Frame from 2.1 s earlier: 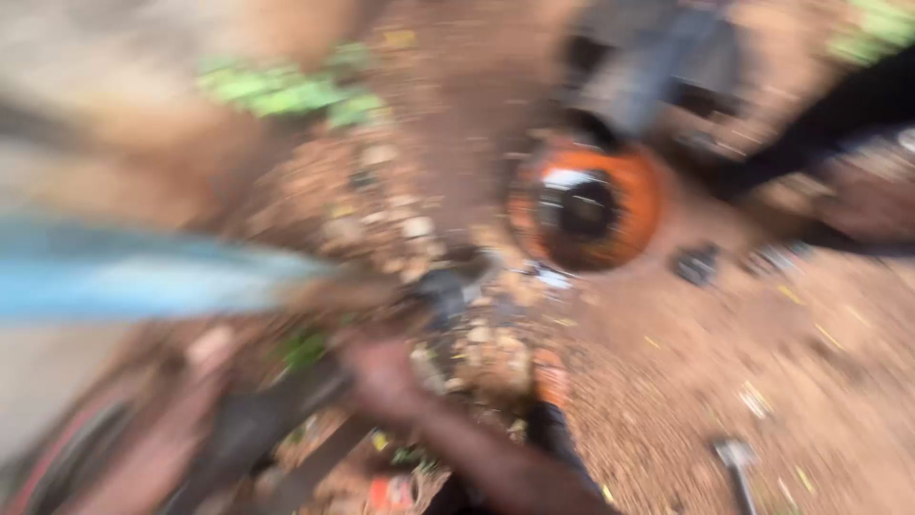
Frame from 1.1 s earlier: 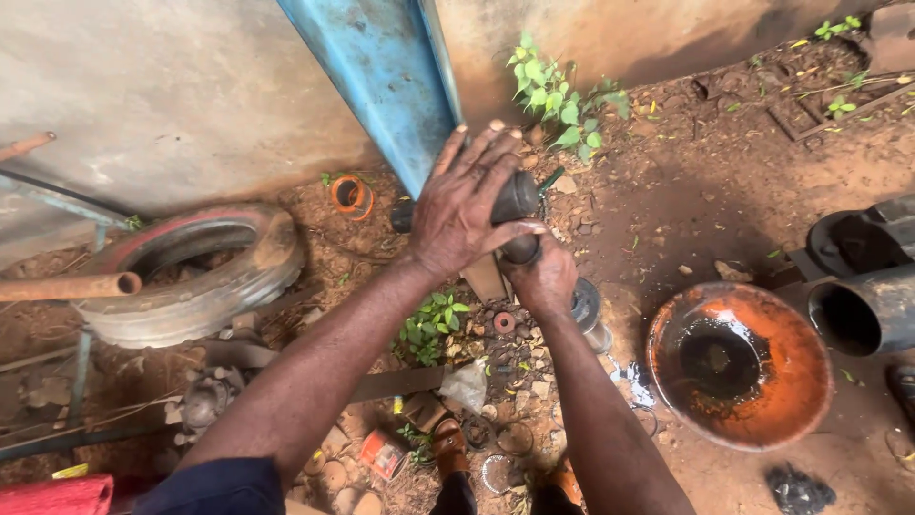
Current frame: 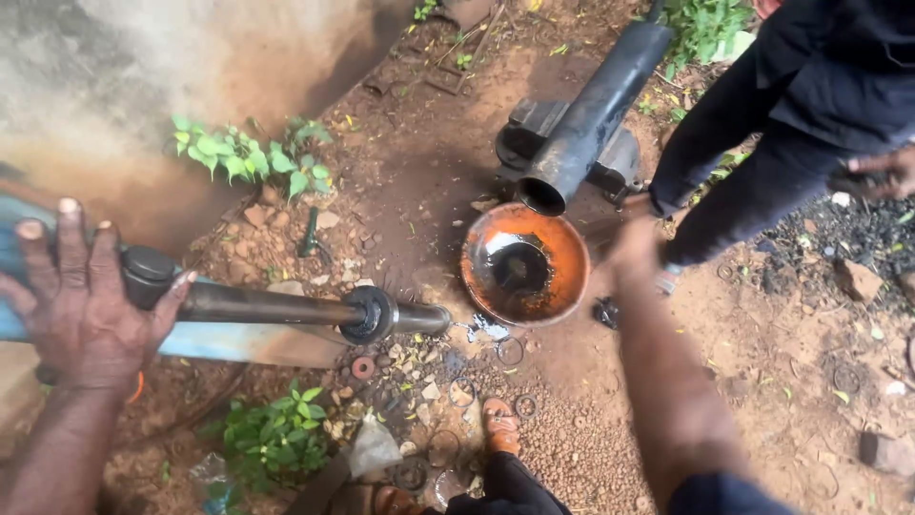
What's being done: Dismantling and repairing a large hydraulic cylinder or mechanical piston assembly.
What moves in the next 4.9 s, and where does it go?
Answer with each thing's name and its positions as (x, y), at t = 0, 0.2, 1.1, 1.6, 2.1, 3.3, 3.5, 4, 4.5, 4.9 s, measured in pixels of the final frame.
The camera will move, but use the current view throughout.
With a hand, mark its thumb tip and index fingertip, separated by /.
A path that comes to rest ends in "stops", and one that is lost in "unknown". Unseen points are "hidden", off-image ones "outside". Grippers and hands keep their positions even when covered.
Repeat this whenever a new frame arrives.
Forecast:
left hand: (185, 289)/(102, 245) (196, 284)/(122, 233) (218, 265)/(151, 230) (219, 270)/(156, 233) (220, 276)/(155, 227) (218, 277)/(163, 236) (218, 277)/(163, 236) (224, 276)/(168, 238) (217, 279)/(169, 246) (211, 283)/(164, 250)
right hand: (636, 206)/(627, 193) outside/(869, 143) (570, 489)/(572, 488) (531, 466)/(539, 460) (547, 475)/(549, 475) (540, 471)/(544, 468) stops

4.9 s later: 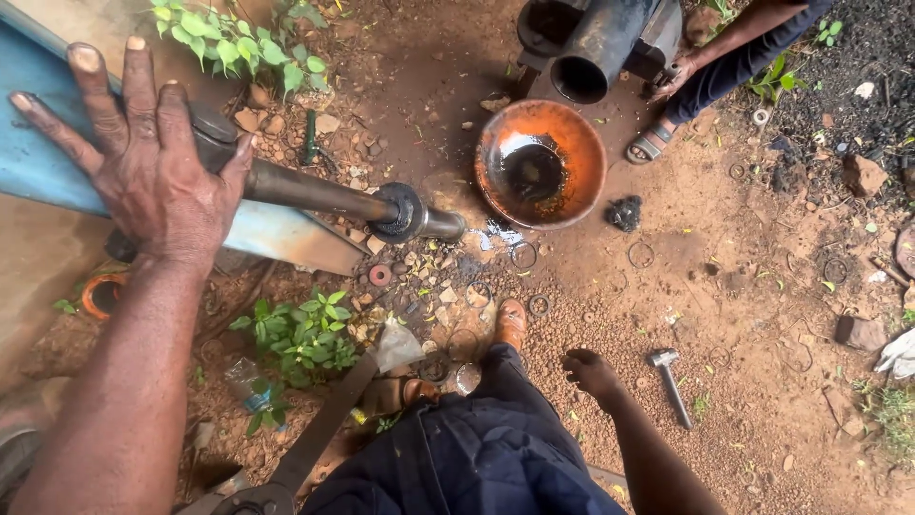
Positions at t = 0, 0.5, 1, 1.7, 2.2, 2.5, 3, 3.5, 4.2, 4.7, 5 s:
left hand: (226, 171)/(167, 131) (238, 158)/(166, 98) (238, 161)/(159, 113) (227, 173)/(161, 126) (222, 175)/(160, 130) (233, 163)/(163, 122) (221, 171)/(162, 129) (240, 165)/(170, 121) (248, 162)/(176, 118) (244, 164)/(182, 129) (240, 159)/(173, 126)

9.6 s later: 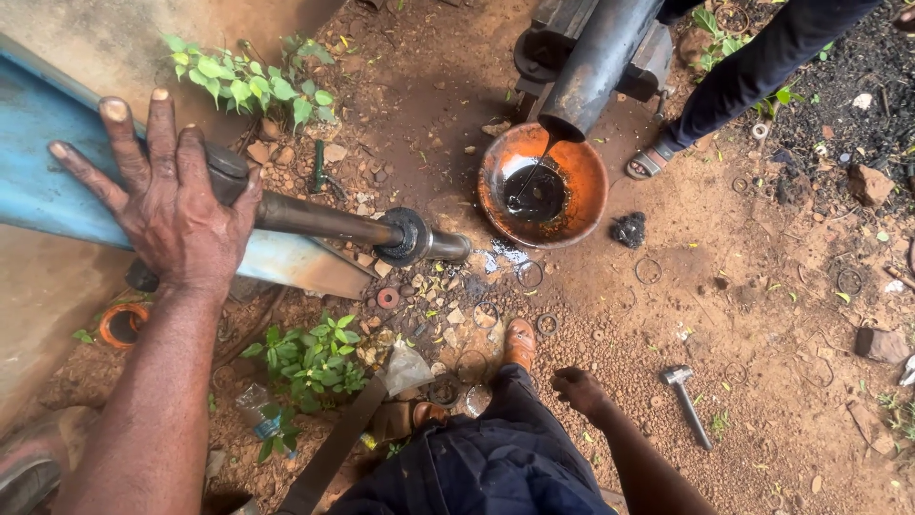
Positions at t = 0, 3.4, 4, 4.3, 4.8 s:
left hand: (248, 200)/(192, 163) (267, 180)/(199, 130) (265, 195)/(204, 135) (270, 191)/(208, 137) (278, 193)/(209, 137)
right hand: (550, 377)/(552, 376) (587, 338)/(575, 318) outside outside outside

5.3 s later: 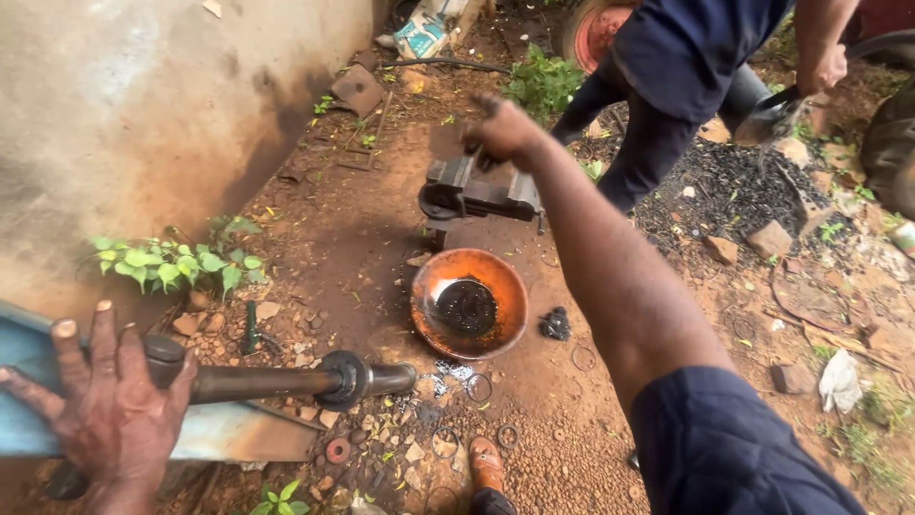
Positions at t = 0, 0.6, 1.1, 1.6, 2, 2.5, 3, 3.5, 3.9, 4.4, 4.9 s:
left hand: (201, 361)/(136, 332) (208, 351)/(141, 335) (202, 354)/(137, 327) (225, 346)/(153, 324) (197, 360)/(133, 333) (191, 362)/(128, 334) (192, 365)/(123, 341) (177, 362)/(127, 342) (166, 350)/(114, 335) (175, 358)/(117, 341) (188, 361)/(122, 340)
right hand: (464, 141)/(471, 94) (524, 329)/(522, 304) (593, 467)/(595, 450) (568, 452)/(572, 433) (579, 470)/(582, 452) (564, 463)/(568, 445) (566, 462)/(570, 444) (562, 472)/(566, 455) (563, 482)/(566, 469) (564, 478)/(567, 464) (563, 466)/(564, 451)

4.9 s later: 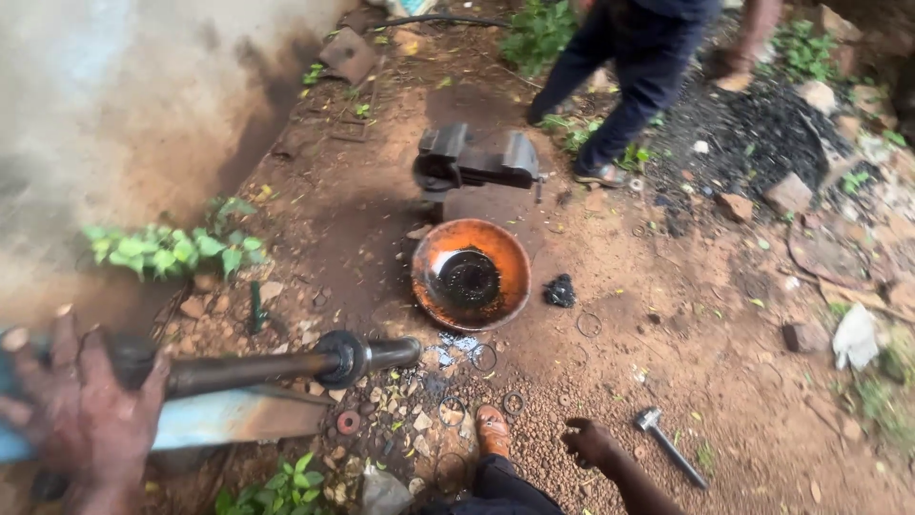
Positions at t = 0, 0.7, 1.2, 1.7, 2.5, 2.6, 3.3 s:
steel hydraulic piston rod assembly: (254, 370) (252, 380) (257, 369) (224, 373) (242, 388) (243, 386) (277, 466)
left hand: (161, 364)/(94, 347) (181, 318)/(128, 300) (169, 348)/(111, 344) (166, 351)/(79, 331) (160, 379)/(83, 370) (165, 382)/(89, 374) outside
right hand: (563, 438)/(566, 423) (577, 476)/(582, 466) (580, 437)/(582, 424) (496, 398)/(497, 406) (268, 370)/(263, 375) (270, 369)/(262, 374) (282, 442)/(286, 452)

